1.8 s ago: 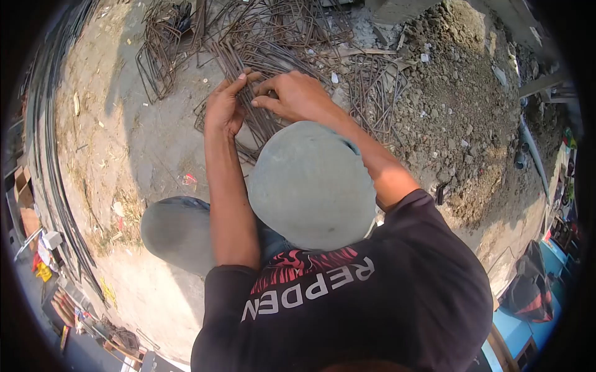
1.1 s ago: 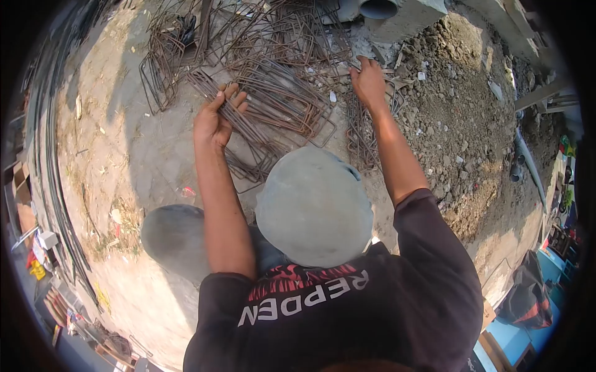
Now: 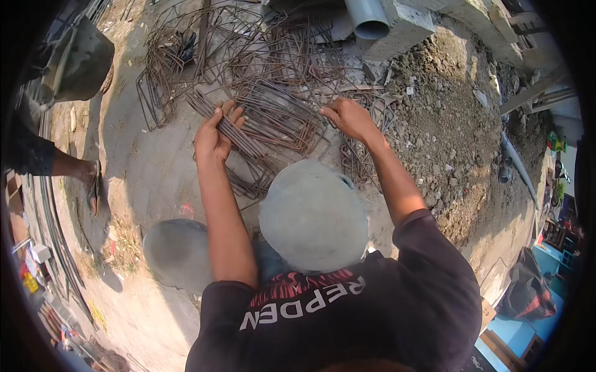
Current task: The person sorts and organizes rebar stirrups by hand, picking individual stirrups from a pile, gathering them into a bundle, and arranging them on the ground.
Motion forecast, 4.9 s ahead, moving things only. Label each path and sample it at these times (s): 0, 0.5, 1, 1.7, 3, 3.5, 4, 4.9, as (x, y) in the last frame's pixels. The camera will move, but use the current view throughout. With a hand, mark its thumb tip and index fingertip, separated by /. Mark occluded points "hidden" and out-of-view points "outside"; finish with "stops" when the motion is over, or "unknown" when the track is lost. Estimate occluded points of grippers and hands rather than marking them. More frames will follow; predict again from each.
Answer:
bundle of rebar stirrups: (229, 127) (231, 127) (234, 129) (230, 120) (230, 135) (236, 133) stops
rectangular rebar stirrup: (326, 98) (335, 86) (373, 79) (383, 56) (328, 99) (248, 116) (252, 124) hidden
left hand: (217, 109)/(222, 104) (219, 108)/(224, 102) (222, 109)/(227, 104) (223, 105)/(229, 99) (218, 110)/(225, 101) (228, 112)/(235, 105) (237, 110)/(243, 105) (238, 109)/(242, 105)
right hand: (326, 110)/(332, 111) (349, 95)/(350, 89) (372, 107)/(367, 101) (415, 81)/(413, 75) (350, 90)/(345, 82) (266, 99)/(261, 93) (253, 108)/(244, 97) (380, 137)/(386, 142)

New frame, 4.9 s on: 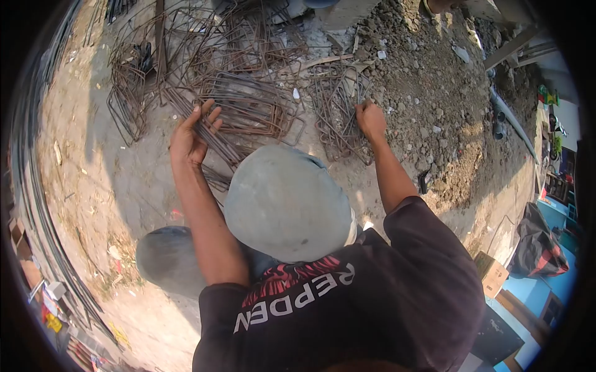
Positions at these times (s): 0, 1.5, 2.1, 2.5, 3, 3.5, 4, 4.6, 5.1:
bundle of rebar stirrups: (204, 130) (239, 114) (217, 114) (222, 120) (222, 107) (215, 118) (193, 126) (206, 124) (193, 114)
rectangular rebar stirrup: (354, 107) (280, 49) (213, 96) (275, 30) (318, 8) (258, 46) (264, 76) (222, 85) (207, 99)
left hand: (197, 107)/(202, 103) (241, 94)/(247, 99) (222, 97)/(221, 95) (218, 99)/(223, 98) (228, 93)/(232, 94) (212, 103)/(221, 95) (182, 108)/(191, 97) (196, 105)/(206, 98) (177, 104)/(196, 96)
right hand: (356, 107)/(364, 112) (307, 60)/(308, 67) (239, 106)/(249, 112) (312, 34)/(307, 50) (360, 30)/(353, 37) (301, 59)/(309, 63) (299, 69)/(305, 59) (218, 63)/(216, 61) (211, 66)/(206, 66)

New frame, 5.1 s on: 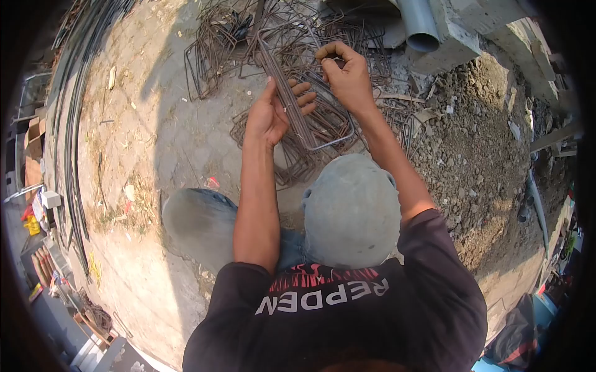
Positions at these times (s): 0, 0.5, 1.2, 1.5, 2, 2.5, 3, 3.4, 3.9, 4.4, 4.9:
bundle of rebar stirrups: (287, 96) (296, 109) (282, 111) (286, 112) (281, 110) (287, 114) (290, 114) (292, 114) (302, 117) (326, 121) (305, 113)
rectangular rebar stirrup: (309, 88) (313, 105) hidden hidden hidden hidden hidden hidden hidden hidden hidden
rectangular rebar stirrup: hidden hidden hidden hidden (412, 74) (398, 89) (395, 97) (392, 98) (362, 72) (353, 67) (409, 59)
left hand: (276, 81)/(294, 82) (298, 92)/(305, 88) (279, 91)/(285, 85) (280, 92)/(286, 86) (276, 89)/(282, 83) (282, 92)/(288, 86) (285, 93)/(292, 89) (288, 95)/(294, 90) (303, 100)/(307, 96) (334, 111)/(337, 109) (309, 98)/(312, 94)
right hand: (325, 62)/(319, 60) (338, 94)/(337, 87) (430, 114)/(442, 108) (350, 102)/(357, 104) (405, 81)/(398, 85) (399, 96)/(392, 98) (395, 104)/(393, 106) (388, 96)/(392, 94) (379, 78)/(373, 81) (364, 76)/(366, 77) (417, 68)/(420, 65)

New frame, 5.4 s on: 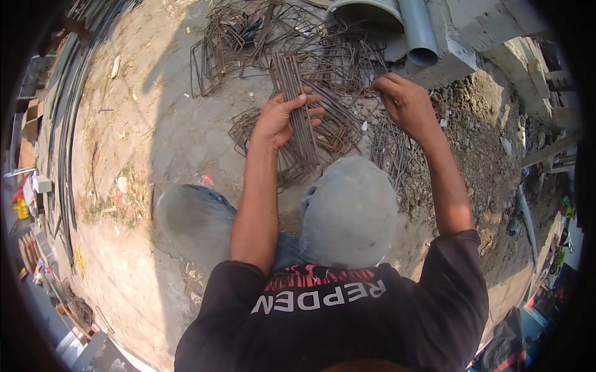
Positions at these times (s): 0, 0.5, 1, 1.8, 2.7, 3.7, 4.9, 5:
bundle of rebar stirrups: (297, 108) (291, 111) (289, 110) (285, 113) (279, 114) (292, 111) (288, 117) (288, 116)
rectangular rebar stirrup: (374, 79) (362, 78) (373, 77) (339, 92) hidden hidden hidden hidden
rectangular rebar stirrup: hidden hidden hidden hidden (403, 148) (327, 110) hidden hidden
left hand: (304, 96)/(308, 92) (291, 92)/(296, 88) (289, 91)/(292, 87) (285, 91)/(290, 87) (277, 94)/(281, 91) (293, 90)/(299, 88) (285, 96)/(287, 93) (285, 95)/(287, 92)
right hand: (384, 92)/(377, 87) (365, 87)/(367, 73) (375, 77)/(374, 64) (353, 92)/(350, 85) (410, 139)/(415, 136) (340, 114)/(339, 117) (407, 157)/(406, 164) (418, 154)/(415, 159)

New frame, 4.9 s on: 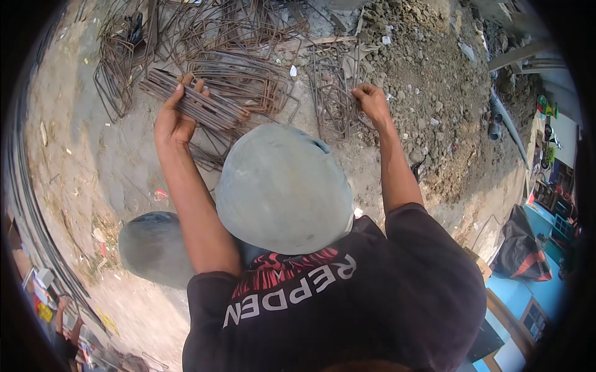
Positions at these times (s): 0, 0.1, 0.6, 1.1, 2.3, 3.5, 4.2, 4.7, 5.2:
bundle of rebar stirrups: (196, 104) (194, 103) (199, 100) (196, 99) (189, 98) (185, 109) (184, 102) (184, 104) (193, 99)
rectangular rebar stirrup: (345, 86) (357, 82) (354, 100) (364, 97) (309, 56) (298, 5) (250, 13) (233, 69) (219, 89)
right hand: (352, 90)/(353, 97) (364, 83)/(363, 89) (347, 124)/(355, 123) (376, 99)/(383, 106) (343, 69)/(348, 90) (321, 16)/(321, 12) (279, 31)/(267, 30) (252, 77)/(242, 77) (238, 88)/(231, 89)

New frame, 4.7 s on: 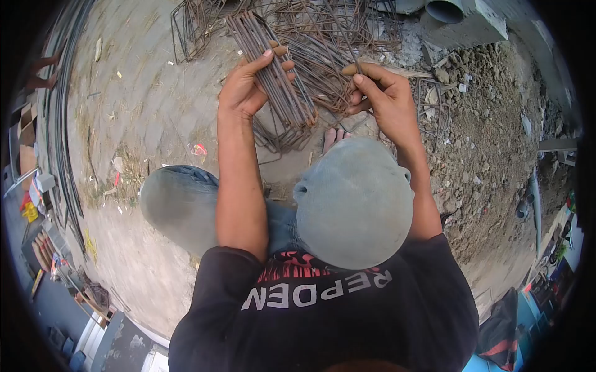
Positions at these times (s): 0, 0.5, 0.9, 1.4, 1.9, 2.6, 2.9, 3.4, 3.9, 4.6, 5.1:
bundle of rebar stirrups: (273, 72) (285, 72) (287, 71) (276, 74) (296, 78) (282, 77) (295, 76) (304, 81) (309, 75) (303, 79) (305, 80)
rectangular rebar stirrup: (340, 60) (316, 73) (314, 70) hidden hidden hidden hidden hidden hidden hidden hidden
rectangular rebar stirrup: hidden hidden hidden hidden hidden (387, 91) (379, 69) (328, 64) hidden hidden hidden
left hand: (269, 52)/(275, 45) (288, 54)/(293, 48) (295, 58)/(299, 52) (274, 56)/(282, 51) (300, 63)/(305, 59) (283, 56)/(288, 54) (303, 58)/(304, 57) (319, 71)/(317, 66) (328, 70)/(323, 68) (316, 65)/(314, 61) (320, 65)/(317, 63)
right hand: (357, 76)/(345, 72) (336, 80)/(326, 77) (341, 89)/(341, 81) (417, 53)/(412, 43) (359, 53)/(369, 54) (396, 74)/(391, 78) (400, 75)/(392, 83) (332, 107)/(339, 71) (308, 126)/(342, 73) (342, 126)/(332, 83) (355, 121)/(329, 92)

